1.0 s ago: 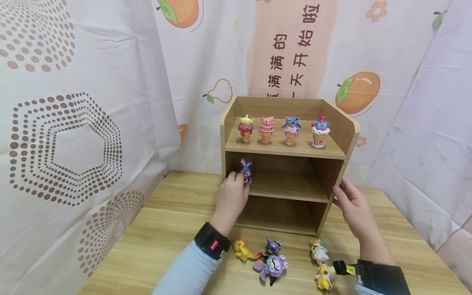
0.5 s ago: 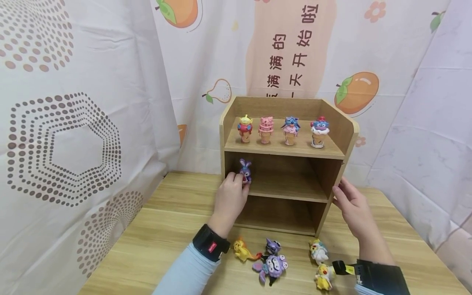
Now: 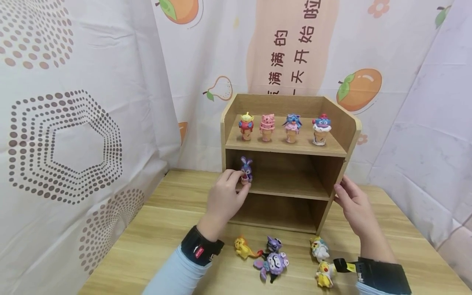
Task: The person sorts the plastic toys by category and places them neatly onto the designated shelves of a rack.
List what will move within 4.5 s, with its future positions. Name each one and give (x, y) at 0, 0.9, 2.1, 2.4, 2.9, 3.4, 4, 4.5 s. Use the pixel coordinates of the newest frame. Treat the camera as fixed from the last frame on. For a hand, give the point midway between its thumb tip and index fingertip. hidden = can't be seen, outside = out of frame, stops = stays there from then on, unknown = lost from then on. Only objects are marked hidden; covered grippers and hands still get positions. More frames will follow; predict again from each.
left hand: (250, 180) (262, 203) (276, 242) (279, 247) stops

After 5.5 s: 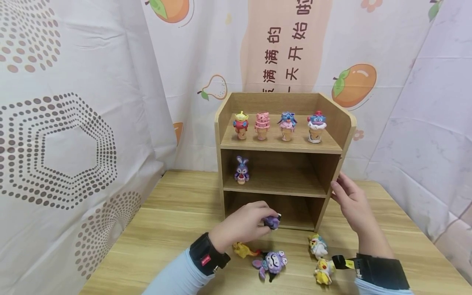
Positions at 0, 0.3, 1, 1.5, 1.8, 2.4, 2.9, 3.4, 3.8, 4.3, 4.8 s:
small dark purple pointy-eared figurine: (271, 221) (274, 213) (268, 192) (264, 182) (264, 176) (265, 172) (268, 174) (269, 176) stops
left hand: (279, 225) (280, 216) (273, 196) (271, 183) (270, 178) (271, 174) (273, 177) stops

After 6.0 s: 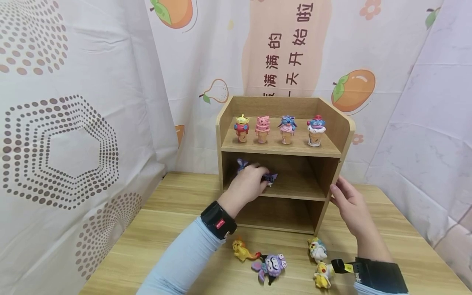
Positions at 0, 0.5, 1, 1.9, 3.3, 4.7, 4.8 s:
left hand: (273, 178) (269, 172) (270, 191) (274, 226) (273, 270) (274, 274) (274, 273)

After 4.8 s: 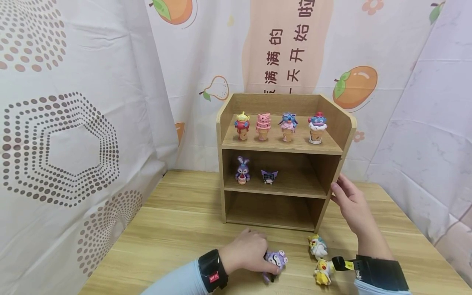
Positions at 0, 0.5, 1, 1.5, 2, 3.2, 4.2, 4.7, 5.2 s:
large lavender bunny figurine: (274, 262) (274, 258) (274, 258) (273, 256) (273, 251) (272, 216) (281, 191) (288, 181) (292, 178)
left hand: (275, 270) (277, 263) (276, 262) (274, 258) (275, 255) (276, 220) (286, 193) (294, 181) (299, 177)

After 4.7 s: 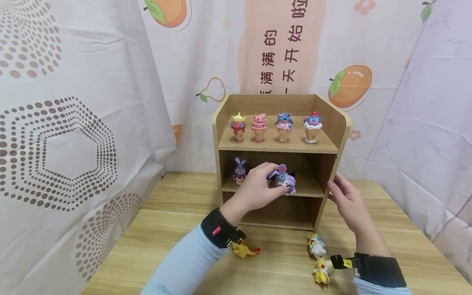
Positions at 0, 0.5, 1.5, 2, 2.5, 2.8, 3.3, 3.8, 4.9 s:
large lavender bunny figurine: (285, 180) (288, 177) (297, 173) stops
left hand: (290, 180) (295, 176) (303, 170) (305, 171) (306, 172) (307, 172) (307, 171) (306, 171) (295, 181)

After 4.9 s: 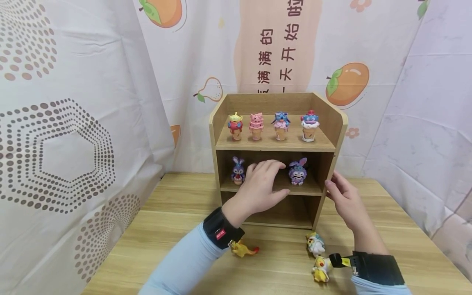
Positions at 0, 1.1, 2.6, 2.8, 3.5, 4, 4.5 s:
left hand: (292, 180) (265, 206) (237, 234) (237, 236) (240, 242) (240, 247) (239, 247)

